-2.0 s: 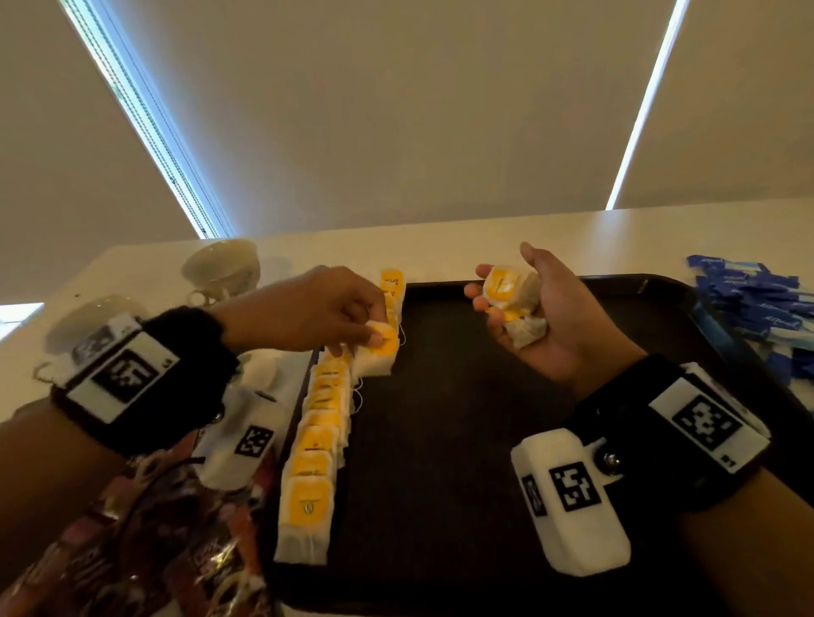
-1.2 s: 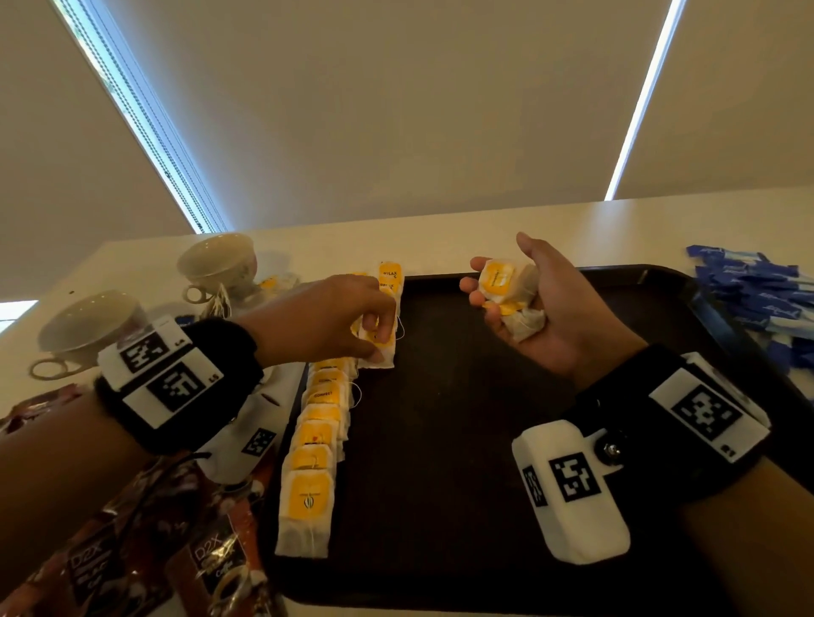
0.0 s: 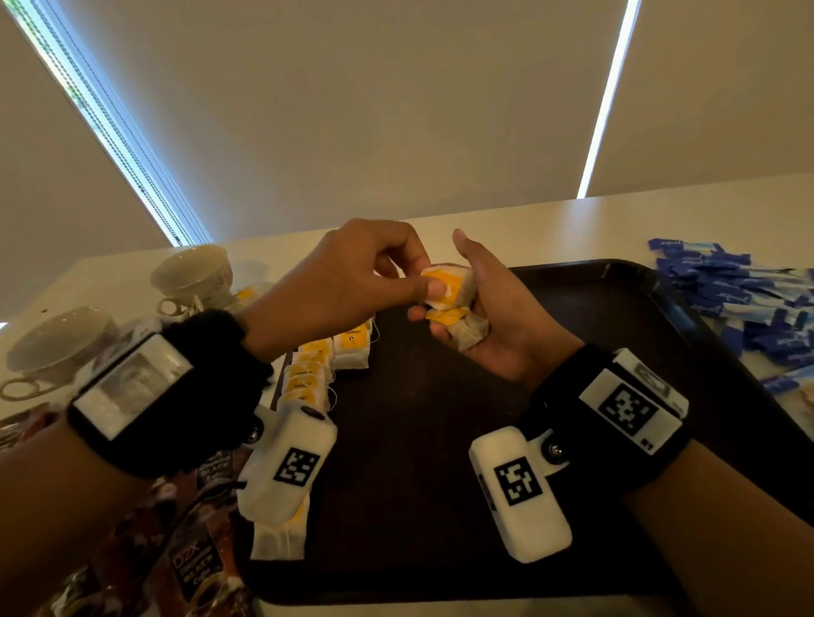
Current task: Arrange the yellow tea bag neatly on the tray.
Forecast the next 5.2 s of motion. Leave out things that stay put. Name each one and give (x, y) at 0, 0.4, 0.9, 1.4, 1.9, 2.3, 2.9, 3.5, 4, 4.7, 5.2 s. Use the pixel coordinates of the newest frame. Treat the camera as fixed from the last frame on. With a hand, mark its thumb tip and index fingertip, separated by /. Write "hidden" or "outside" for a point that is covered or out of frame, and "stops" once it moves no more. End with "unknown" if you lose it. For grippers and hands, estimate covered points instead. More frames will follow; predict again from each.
yellow-tag tea bag: (448, 286) (388, 253) (347, 388) (349, 361) (349, 368) (348, 367) (339, 369) (339, 369) (339, 369) hidden hidden
yellow-tag tea bag: hidden (455, 292) (458, 294) (454, 297) (453, 300) (452, 301) (416, 326) (395, 336) (380, 326) (339, 376) (343, 383)
yellow-tag tea bag: (463, 327) (475, 320) (477, 323) (474, 327) (473, 329) (473, 329) (436, 352) (439, 354) (438, 348) (457, 328) (457, 330)
left hand: (445, 280)/(429, 276) (386, 241)/(384, 228) (361, 374)/(367, 369) (356, 348)/(368, 330) (357, 375)/(367, 350) (353, 364)/(365, 345) (404, 326)/(406, 309) (416, 317)/(405, 306) (399, 314)/(392, 304) (354, 371)/(342, 357) (357, 380)/(350, 365)
right hand: (452, 230)/(407, 271) (455, 239)/(423, 269) (453, 246)/(425, 273) (449, 247)/(418, 277) (447, 250)/(418, 279) (446, 252)/(416, 281) (421, 244)/(363, 301) (419, 243)/(353, 299) (404, 250)/(357, 289) (430, 248)/(401, 281) (431, 249)/(400, 283)

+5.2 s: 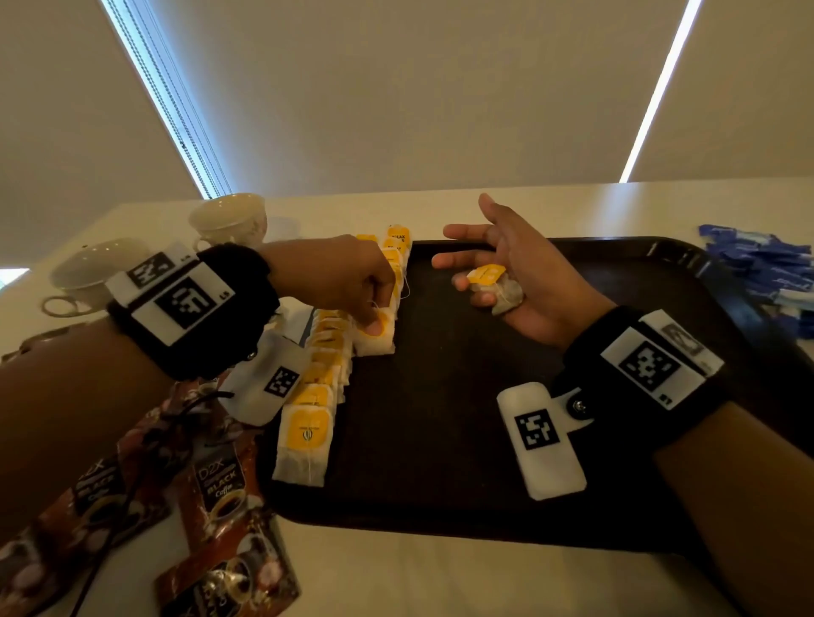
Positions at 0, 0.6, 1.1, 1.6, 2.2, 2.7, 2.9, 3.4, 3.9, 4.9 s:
yellow-tag tea bag: (374, 332) (378, 332) (379, 314) stops
yellow-tag tea bag: (497, 286) (489, 289) (487, 290) (422, 267) (371, 352) (374, 356) (372, 348) (374, 342) stops
left hand: (390, 329)/(384, 313) (382, 324)/(396, 330) (486, 280)/(458, 289) (428, 269)/(412, 253) (377, 344)/(380, 328) (377, 354)/(385, 344) (368, 339)/(389, 343) (263, 233)/(279, 219) (302, 253)/(311, 254) (327, 268)/(300, 260)
right hand: (480, 198)/(443, 235) (489, 181)/(433, 232) (497, 174)/(426, 220) (422, 272)/(417, 270) (446, 245)/(433, 254) (446, 241)/(432, 252) (445, 243)/(429, 253) (455, 243)/(437, 252) (462, 241)/(446, 250) (466, 237)/(445, 247)

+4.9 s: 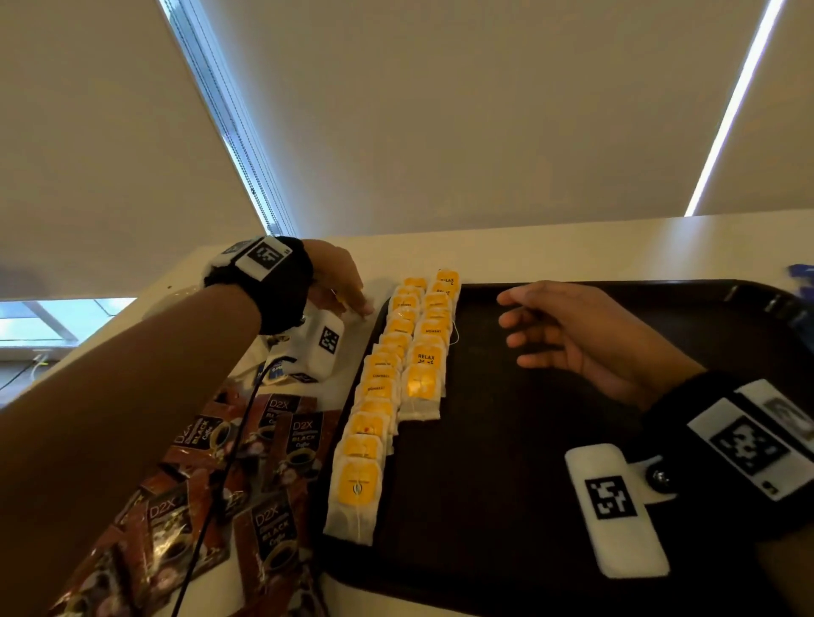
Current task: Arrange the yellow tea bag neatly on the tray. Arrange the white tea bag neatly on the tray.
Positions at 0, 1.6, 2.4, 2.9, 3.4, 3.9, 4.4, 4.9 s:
white tea bag with blue tag: hidden hidden hidden hidden hidden hidden (620, 374) (640, 383)
bunch of white tea bags with blue tags: (286, 315) (286, 315) (286, 315) (342, 319) (434, 326) (608, 340) (629, 355) (635, 381)

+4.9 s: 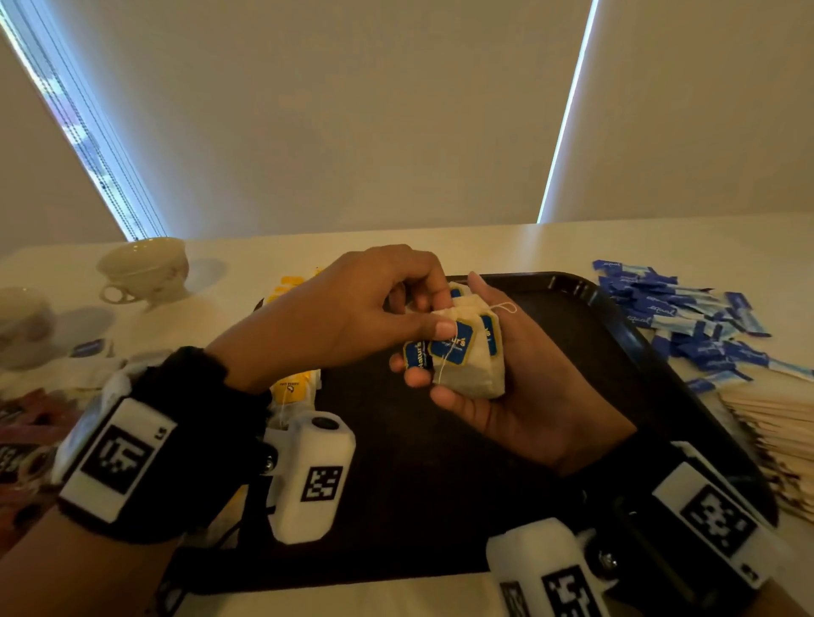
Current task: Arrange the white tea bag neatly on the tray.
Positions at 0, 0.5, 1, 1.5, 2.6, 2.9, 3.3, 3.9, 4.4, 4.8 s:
white tea bag with blue tag: (459, 342) (471, 335) (496, 324) (302, 446) (314, 434) (314, 434) (314, 434) (314, 434) hidden hidden
white tea bag with blue tag: hidden hidden (486, 378) (511, 332) (489, 339) (493, 346) (493, 345) (410, 276) (278, 469) (279, 458)
bunch of white tea bags with blue tags: (473, 350) (482, 350) (479, 324) (476, 300) (454, 303) (462, 308) (502, 317) (460, 307) stops
left hand: (463, 327)/(455, 309) (476, 308)/(464, 300) (482, 296)/(474, 288) (305, 415)/(300, 407) (467, 341)/(458, 297) (518, 337)/(508, 303) (502, 322)/(495, 307) (407, 242)/(423, 234) (294, 441)/(296, 434) (292, 427)/(296, 416)
right hand: (478, 271)/(405, 313) (480, 274)/(412, 302) (491, 281)/(443, 301) (514, 273)/(474, 278) (492, 276)/(436, 294) (488, 277)/(440, 280) (498, 268)/(431, 290) (490, 274)/(431, 297) (497, 283)/(439, 304) (494, 283)/(441, 304)

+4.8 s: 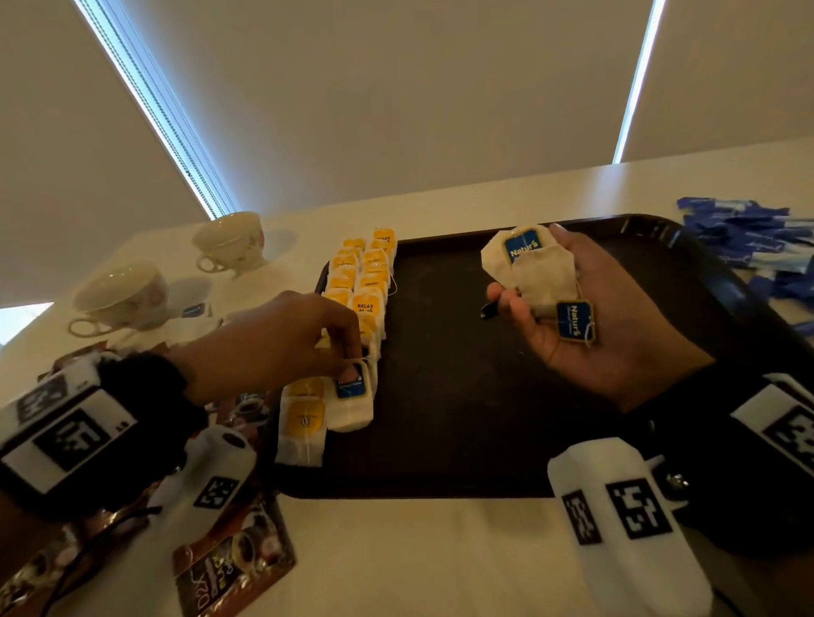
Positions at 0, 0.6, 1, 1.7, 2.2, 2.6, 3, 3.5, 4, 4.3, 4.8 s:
white tea bag with blue tag: (350, 394) (347, 374) stops
white tea bag with blue tag: (546, 281) (535, 286) (468, 233) (431, 226) (505, 234) (496, 283) (488, 282) (563, 198) (504, 290) (498, 284) (498, 271)
bunch of white tea bags with blue tags: (515, 252) (493, 255) (556, 277) (564, 278) (586, 267) (587, 297) (571, 304) (620, 258) (587, 317) (564, 323) (559, 317)
left hand: (359, 370)/(362, 359) (549, 271)/(537, 241) (463, 213)/(458, 208) (436, 185)/(444, 204) (513, 288)/(517, 266) (448, 141)/(475, 190) (478, 144)/(477, 190) (582, 298)/(592, 329) (463, 233)/(454, 265) (475, 200)/(485, 262) (417, 281)/(401, 300)
right hand: (550, 224)/(495, 251) (534, 221)/(479, 242) (546, 245)/(535, 252) (507, 239)/(481, 233) (500, 200)/(522, 233) (512, 262)/(480, 258) (497, 257)/(480, 277) (585, 155)/(565, 197) (495, 259)/(490, 281) (489, 256)/(506, 276) (501, 237)/(515, 264)

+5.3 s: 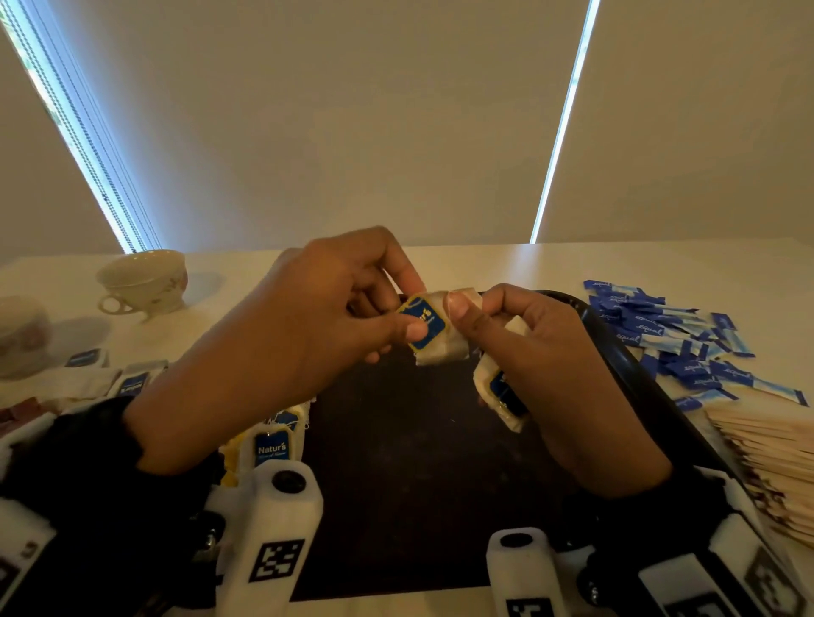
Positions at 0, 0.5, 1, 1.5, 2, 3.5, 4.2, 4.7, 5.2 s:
white tea bag with blue tag: (440, 327) (443, 324) (423, 346) (434, 341) (416, 347) (268, 494) (269, 480) (257, 486) (257, 486)
bunch of white tea bags with blue tags: (502, 383) (504, 381) (487, 397) (499, 396) (494, 403) (486, 372) (434, 393) (413, 406) (392, 424)
left hand: (432, 326)/(427, 297) (427, 318)/(413, 288) (436, 294)/(433, 275) (427, 320)/(420, 289) (418, 308)/(428, 287) (291, 458)/(300, 425) (302, 500)/(331, 447) (332, 440)/(330, 421) (379, 426)/(367, 419)
right hand: (454, 295)/(464, 338) (460, 291)/(463, 337) (428, 318)/(446, 347) (449, 316)/(446, 348) (418, 339)/(427, 345) (454, 328)/(440, 335) (450, 392)/(415, 346) (428, 402)/(397, 353) (403, 423)/(370, 373)

